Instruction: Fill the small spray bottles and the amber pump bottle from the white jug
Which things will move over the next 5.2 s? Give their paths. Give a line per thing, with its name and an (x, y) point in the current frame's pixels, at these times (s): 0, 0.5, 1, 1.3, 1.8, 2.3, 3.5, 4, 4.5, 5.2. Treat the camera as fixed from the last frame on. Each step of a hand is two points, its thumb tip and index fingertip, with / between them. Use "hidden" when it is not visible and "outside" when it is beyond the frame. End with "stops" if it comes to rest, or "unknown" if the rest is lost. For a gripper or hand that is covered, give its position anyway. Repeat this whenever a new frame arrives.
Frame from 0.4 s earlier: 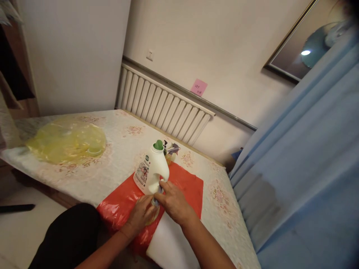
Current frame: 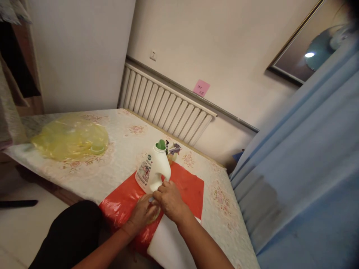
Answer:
left hand: (156, 204)/(157, 203) (156, 206)/(157, 205) (157, 204)/(157, 205) (158, 204)/(158, 203) (158, 203)/(157, 200) (156, 204)/(158, 199) (155, 205)/(158, 199) (155, 207)/(155, 194) stops
right hand: (151, 199)/(156, 200) (156, 196)/(158, 198) (157, 197)/(157, 194) (159, 196)/(153, 196) (158, 195)/(154, 196) (161, 196)/(152, 196) (157, 205)/(156, 199) (157, 205)/(155, 200) (153, 202)/(157, 202) (156, 204)/(155, 202)

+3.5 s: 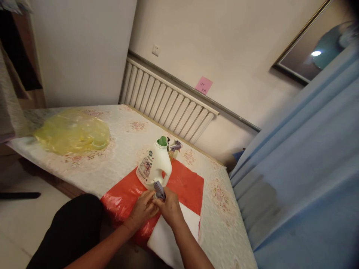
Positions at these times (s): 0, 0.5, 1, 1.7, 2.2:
small spray bottle with yellow liquid: (155, 200) (155, 200) (154, 203) (154, 203) (150, 206)
left hand: (156, 200)/(159, 195) (155, 202)/(156, 189) (154, 200)/(157, 190) (154, 201)/(157, 189) (139, 194)/(142, 190)

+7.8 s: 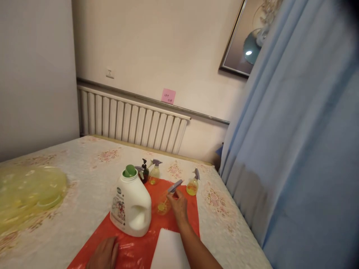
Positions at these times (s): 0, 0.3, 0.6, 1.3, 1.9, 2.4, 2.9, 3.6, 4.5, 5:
clear yellow spray bottle body: (165, 204) (162, 229) (152, 259) outside outside outside outside outside outside outside
grey spray head with pink trigger: (175, 187) (175, 204) (169, 225) (164, 234) (165, 238) (164, 236) (161, 241) (161, 246) (166, 248) (167, 245)
left hand: (117, 244)/(118, 239) (117, 244)/(118, 240) (134, 254)/(133, 237) outside/(143, 244) outside/(151, 252) outside/(158, 258) outside/(162, 257) outside/(162, 262) outside/(162, 266) outside/(162, 264)
right hand: (171, 194)/(169, 194) (170, 217)/(168, 213) (161, 244)/(158, 239) (154, 259)/(156, 248) (156, 260)/(158, 256) (158, 261)/(161, 251) (161, 263)/(161, 246) (156, 262)/(158, 245) (155, 259)/(159, 251) (155, 259)/(160, 253)

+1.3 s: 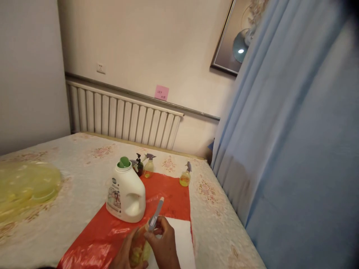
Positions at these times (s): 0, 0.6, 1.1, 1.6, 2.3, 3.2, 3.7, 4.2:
clear yellow spray bottle body: (140, 249) (142, 256) (145, 259) (144, 262) (144, 262) (144, 265) (144, 266) (147, 266)
grey spray head with pink trigger: (156, 215) (157, 217) (156, 216) (152, 219) (153, 223) (157, 225) (158, 223) (160, 220)
left hand: (143, 255)/(138, 227) (147, 267)/(145, 232) outside/(151, 236) outside/(154, 234) outside/(154, 238) outside/(154, 241) outside/(154, 239) outside/(153, 249)

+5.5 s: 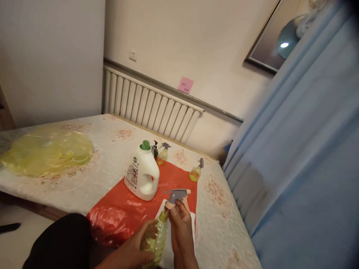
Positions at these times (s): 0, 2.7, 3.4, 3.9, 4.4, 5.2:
clear yellow spray bottle body: (155, 239) (146, 207) (148, 207) stops
left hand: (153, 258)/(160, 221) (136, 218)/(151, 194) (138, 220)/(152, 196) (141, 220)/(156, 200) stops
right hand: (171, 206)/(173, 200) (161, 179)/(162, 176) (154, 177)/(157, 171) (145, 180)/(147, 178) stops

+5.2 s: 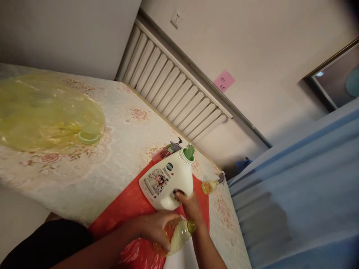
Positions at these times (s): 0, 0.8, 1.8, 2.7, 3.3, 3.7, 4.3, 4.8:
white jug with green spout: (168, 180) (167, 180) (175, 161) (224, 230) (216, 245) (216, 245) (219, 248) (221, 248)
clear yellow spray bottle body: (178, 235) (175, 231) (168, 225) (169, 205) (169, 204) (167, 204) stops
left hand: (169, 254)/(183, 223) (164, 255)/(177, 224) (159, 245)/(171, 210) (165, 219)/(176, 196) (164, 219)/(173, 190) (173, 206)/(179, 190) (175, 205)/(180, 198) (175, 204)/(180, 197)
right hand: (176, 193)/(176, 188) (175, 192)/(177, 188) (189, 169)/(192, 172) (245, 231)/(246, 232) (236, 258)/(233, 249) (241, 253)/(226, 238) (242, 247)/(225, 230) (240, 243)/(225, 227)

